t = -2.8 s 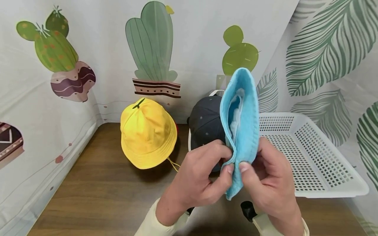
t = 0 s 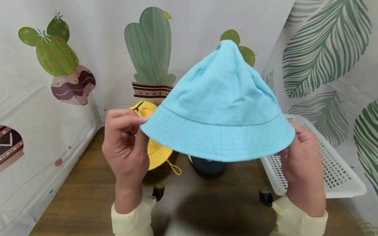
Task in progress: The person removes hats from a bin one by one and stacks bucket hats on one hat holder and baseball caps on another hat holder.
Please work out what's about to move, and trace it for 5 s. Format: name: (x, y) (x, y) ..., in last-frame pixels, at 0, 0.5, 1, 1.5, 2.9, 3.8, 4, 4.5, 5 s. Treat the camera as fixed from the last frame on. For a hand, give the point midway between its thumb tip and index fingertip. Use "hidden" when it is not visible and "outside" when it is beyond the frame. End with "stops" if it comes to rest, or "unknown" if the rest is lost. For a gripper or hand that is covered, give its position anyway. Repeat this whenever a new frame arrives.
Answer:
light blue bucket hat: (220, 108) (215, 113) (197, 114) (176, 116) (141, 125) (145, 128) (145, 128) (142, 128) (143, 125)
left hand: (142, 120) (140, 117) (129, 113) (120, 112) (106, 118) (113, 122) (114, 123) (114, 130) (114, 129)
right hand: (272, 127) (271, 121) (245, 120) (218, 123) (167, 136) (166, 140) (167, 139) (167, 136) (170, 131)

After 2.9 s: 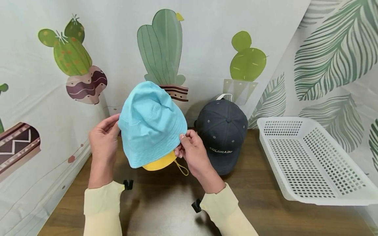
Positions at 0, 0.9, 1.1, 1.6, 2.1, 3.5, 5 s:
left hand: (118, 118) (124, 121) (124, 122) (124, 129) (124, 128) (128, 134) (127, 130)
right hand: (176, 136) (175, 140) (176, 139) (177, 136) (179, 132) (176, 140) (177, 147)

